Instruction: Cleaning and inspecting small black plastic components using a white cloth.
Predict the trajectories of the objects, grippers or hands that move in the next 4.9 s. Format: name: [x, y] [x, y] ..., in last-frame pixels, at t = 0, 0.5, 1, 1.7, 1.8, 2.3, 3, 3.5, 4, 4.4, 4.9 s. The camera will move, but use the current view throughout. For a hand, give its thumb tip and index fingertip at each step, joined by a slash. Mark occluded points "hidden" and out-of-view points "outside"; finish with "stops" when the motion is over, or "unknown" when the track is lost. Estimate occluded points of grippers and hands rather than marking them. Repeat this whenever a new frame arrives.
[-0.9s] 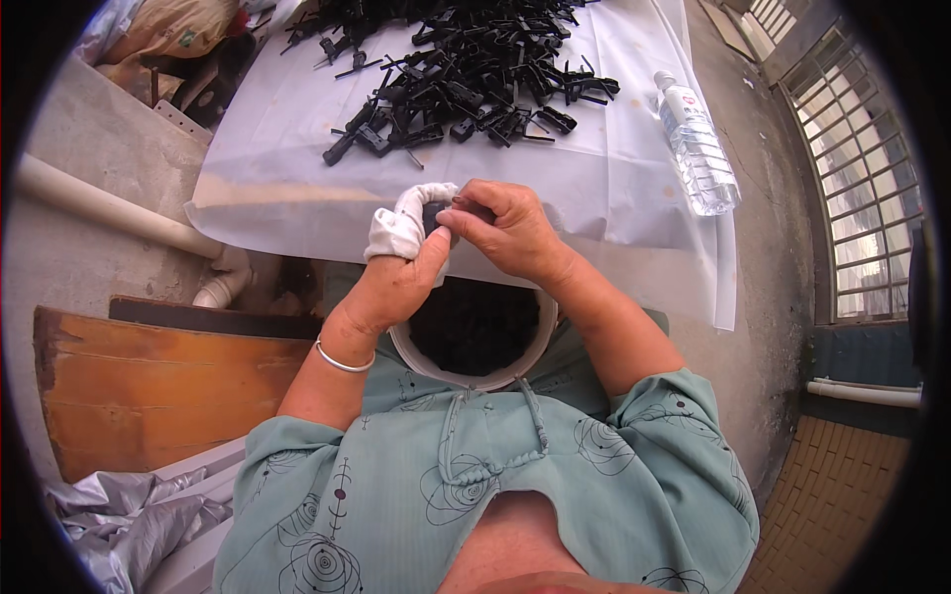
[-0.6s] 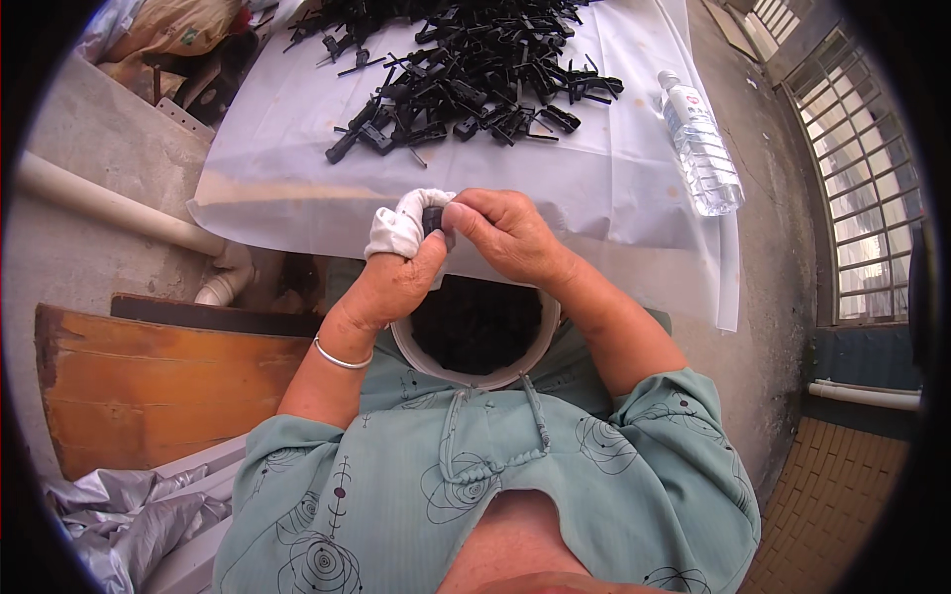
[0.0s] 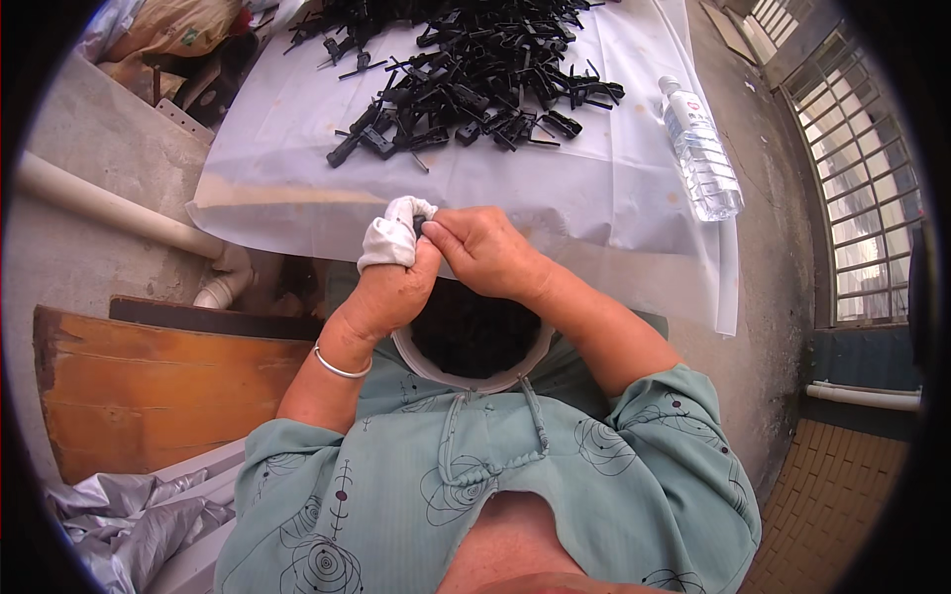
white cloth: [389, 238] [377, 241] [402, 209] [403, 205] [401, 202] [426, 212] [418, 215] [419, 221] [419, 223] [410, 216] [427, 193]
small black plastic component: [468, 134] [468, 134] [463, 214] [450, 189] [445, 186] [471, 207] [457, 209] [457, 212] [451, 212] hidden hidden
small black plastic component: hidden hidden hidden hidden hidden hidden hidden hidden hidden [516, 136] [488, 197]
left hand: [427, 238]/[431, 216] [420, 234]/[430, 213] [455, 208]/[463, 187] [465, 203]/[453, 165] [452, 194]/[451, 166] [476, 227]/[489, 194] [467, 226]/[476, 202] [465, 225]/[474, 199] [461, 223]/[466, 199] [463, 219]/[468, 191] [482, 193]/[489, 172]
right hand: [427, 233]/[440, 243] [444, 173]/[452, 169] [465, 198]/[475, 203] [487, 198]/[485, 207] [488, 220]/[489, 216] [476, 223]/[483, 211] [474, 206]/[482, 231] [472, 211]/[484, 235] [460, 213]/[472, 234] [512, 150]/[522, 147] [497, 188]/[508, 193]

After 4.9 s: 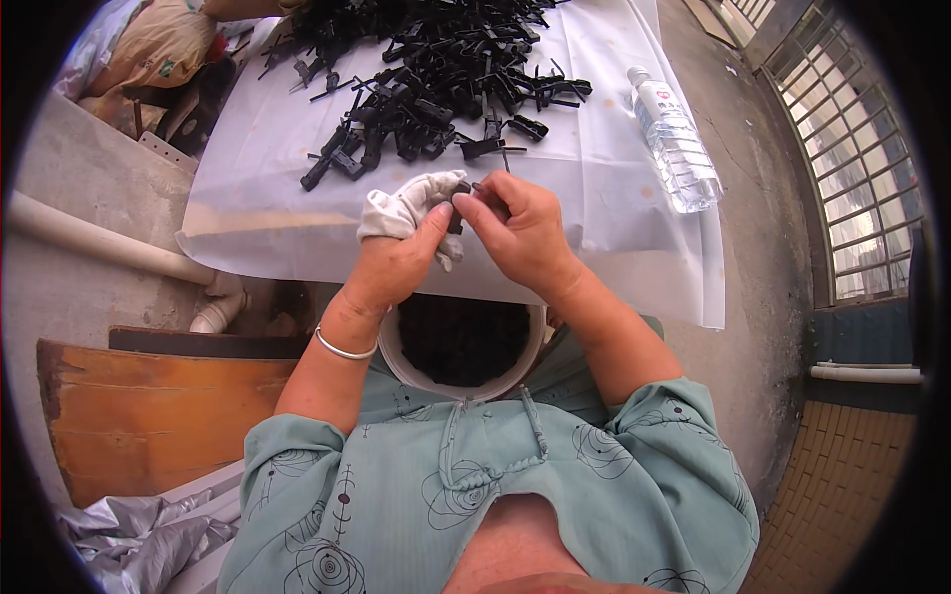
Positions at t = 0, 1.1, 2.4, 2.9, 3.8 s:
white cloth: [395, 211] [399, 221] [419, 240] [396, 228] [397, 239]
small black plastic component: [480, 147] [480, 147] [436, 193] [451, 222] [436, 216]
left hand: [449, 206]/[456, 184] [438, 220]/[451, 187] [414, 194]/[428, 186] [452, 226]/[455, 197] [441, 225]/[438, 193]
right hand: [464, 200]/[476, 203] [458, 219]/[462, 206] [459, 219]/[461, 206] [454, 199]/[470, 211] [443, 212]/[449, 234]

